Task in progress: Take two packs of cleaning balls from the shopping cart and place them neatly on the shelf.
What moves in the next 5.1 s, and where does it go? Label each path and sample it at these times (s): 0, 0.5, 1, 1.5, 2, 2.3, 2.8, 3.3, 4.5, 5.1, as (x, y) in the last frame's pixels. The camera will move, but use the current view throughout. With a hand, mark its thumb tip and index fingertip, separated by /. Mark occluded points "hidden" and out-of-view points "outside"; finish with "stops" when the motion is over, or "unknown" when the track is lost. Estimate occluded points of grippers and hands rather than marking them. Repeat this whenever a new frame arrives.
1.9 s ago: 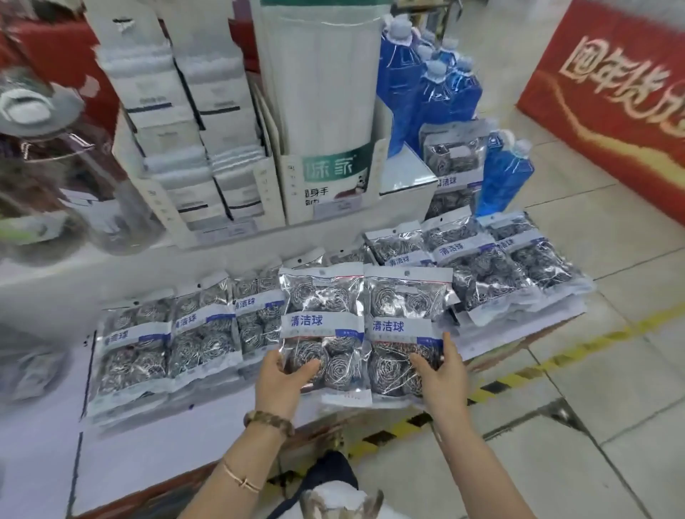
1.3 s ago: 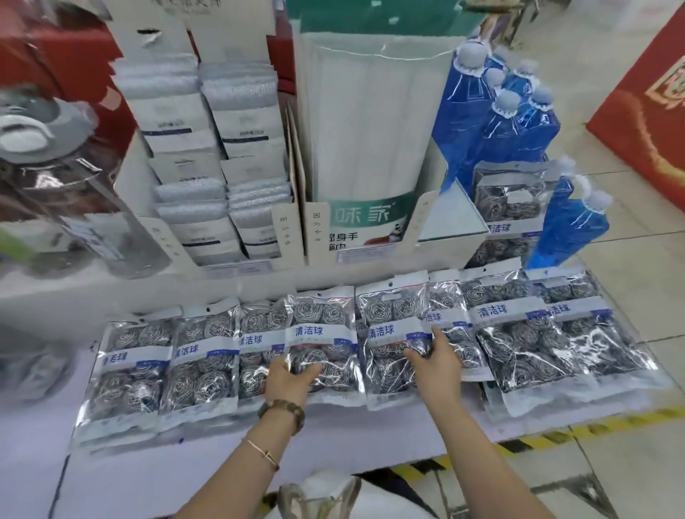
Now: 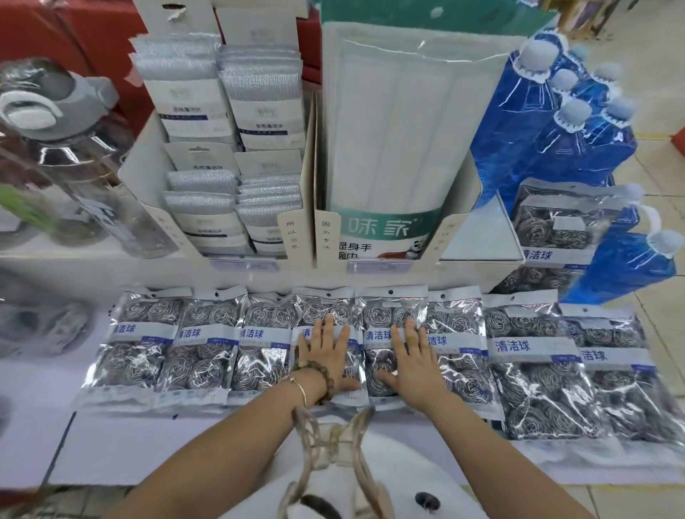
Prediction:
left hand: (364, 384)/(344, 320) (363, 383)/(346, 321) (339, 373)/(335, 346) (206, 458)/(199, 440) outside outside outside outside outside outside
right hand: (373, 366)/(399, 321) (374, 367)/(394, 322) (377, 354)/(375, 329) (270, 405)/(262, 383) outside outside outside outside outside outside

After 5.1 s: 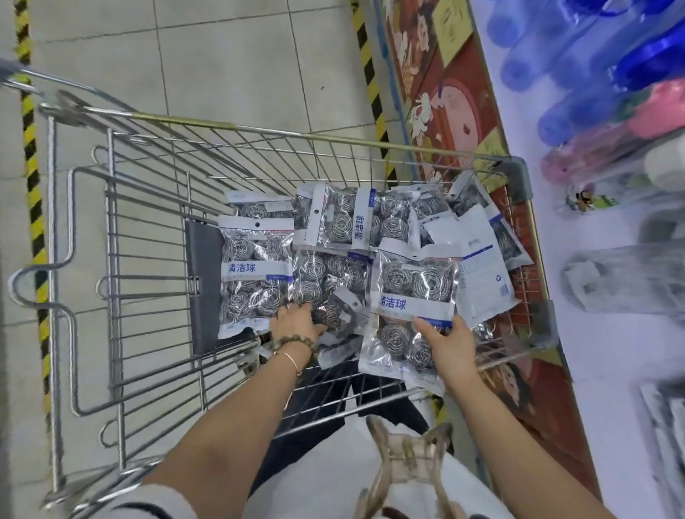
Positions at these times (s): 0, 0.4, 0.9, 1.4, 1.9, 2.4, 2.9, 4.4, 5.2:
small pack of steel cleaning balls: (412, 312) (425, 306) (497, 334) (638, 470) outside outside outside outside outside
small pack of steel cleaning balls: (326, 297) (333, 292) (386, 269) (524, 359) (661, 508) outside outside outside outside
left hand: (329, 326)/(312, 318) (325, 283)/(309, 286) (386, 250)/(360, 227) (579, 350)/(553, 312) outside outside outside outside outside
right hand: (414, 318)/(427, 311) (429, 312)/(441, 306) (517, 344)/(526, 338) (674, 501)/outside outside outside outside outside outside

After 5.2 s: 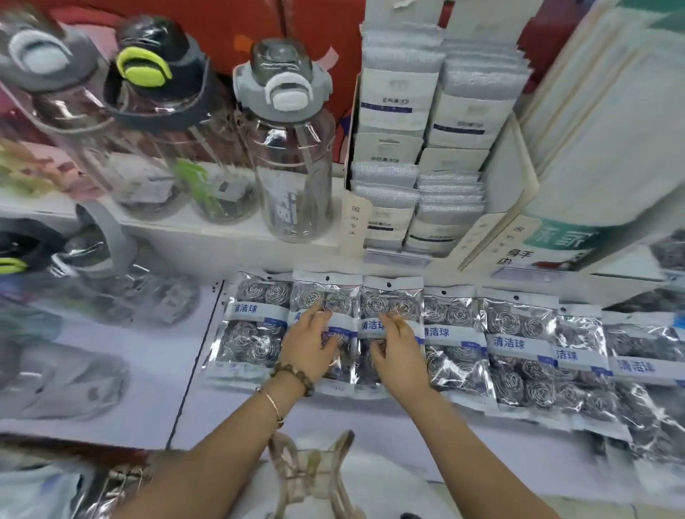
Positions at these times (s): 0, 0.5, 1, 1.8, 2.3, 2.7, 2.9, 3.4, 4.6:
left hand: (336, 335)/(332, 308) (235, 400)/(222, 373) outside outside outside outside outside outside outside
right hand: (373, 340)/(379, 309) (283, 369)/(280, 344) outside outside outside outside outside outside outside

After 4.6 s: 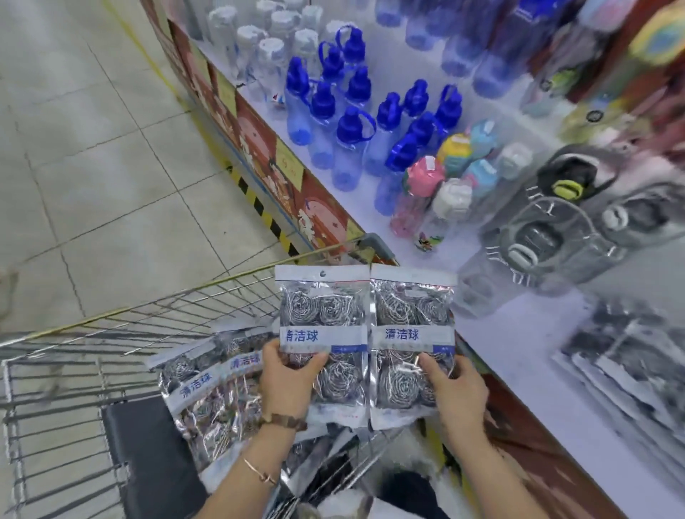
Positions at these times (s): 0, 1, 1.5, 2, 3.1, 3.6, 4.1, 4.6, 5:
small pack of steel cleaning balls: (323, 342) (625, 405) (648, 356) (648, 362) (682, 372) (679, 375) (670, 377) (664, 362) (664, 362)
small pack of steel cleaning balls: (412, 342) outside outside outside outside outside outside outside outside
left hand: (326, 353)/(295, 344) (665, 425)/(621, 386) outside/(647, 333) outside/(650, 347) outside outside outside (667, 364)/(643, 337) (529, 394)/(509, 377)
right hand: (421, 353)/(433, 363) outside outside outside outside outside outside outside (584, 379)/(569, 341)

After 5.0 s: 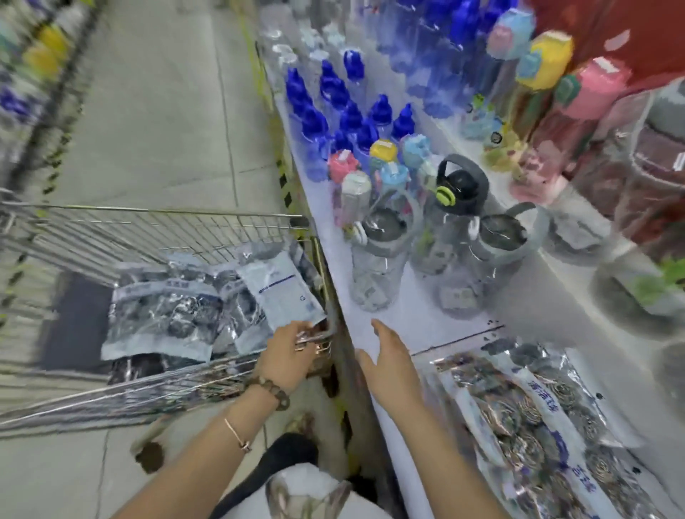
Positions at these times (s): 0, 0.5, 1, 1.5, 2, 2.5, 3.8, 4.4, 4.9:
large pack of steel cleaning balls: (187, 310) (187, 310) (187, 310) (188, 309) (178, 318) (143, 325) (88, 306) (119, 262) (196, 265)
large pack of steel cleaning balls: hidden (248, 304) (248, 304) (249, 298) (243, 303) (180, 316) (174, 294) (238, 266) (282, 333)
left hand: (312, 342)/(310, 328) (198, 317)/(200, 307) (152, 323)/(152, 317) (176, 308)/(151, 315) (160, 322)/(140, 326) (146, 327)/(125, 333) (77, 317)/(65, 315) (74, 274)/(71, 266) (144, 270)/(151, 255)
right hand: (360, 344)/(373, 315) (247, 311)/(259, 292) (208, 318)/(220, 307) (223, 315)/(245, 288) (224, 316)/(236, 288) (160, 331)/(161, 305) (161, 264)/(178, 256) (222, 240)/(241, 235) (266, 314)/(287, 320)

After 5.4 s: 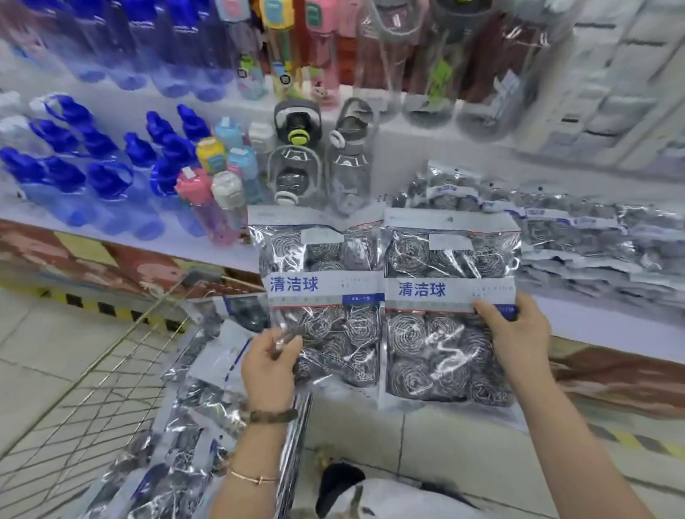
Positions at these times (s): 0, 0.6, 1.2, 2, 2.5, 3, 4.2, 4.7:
large pack of steel cleaning balls: (323, 303) (649, 334) outside outside outside outside outside outside
large pack of steel cleaning balls: (449, 310) outside outside outside outside outside outside outside
left hand: (298, 338)/(300, 327) (611, 354)/(627, 349) outside outside outside outside outside outside
right hand: (478, 298)/(487, 289) outside outside outside outside outside outside outside

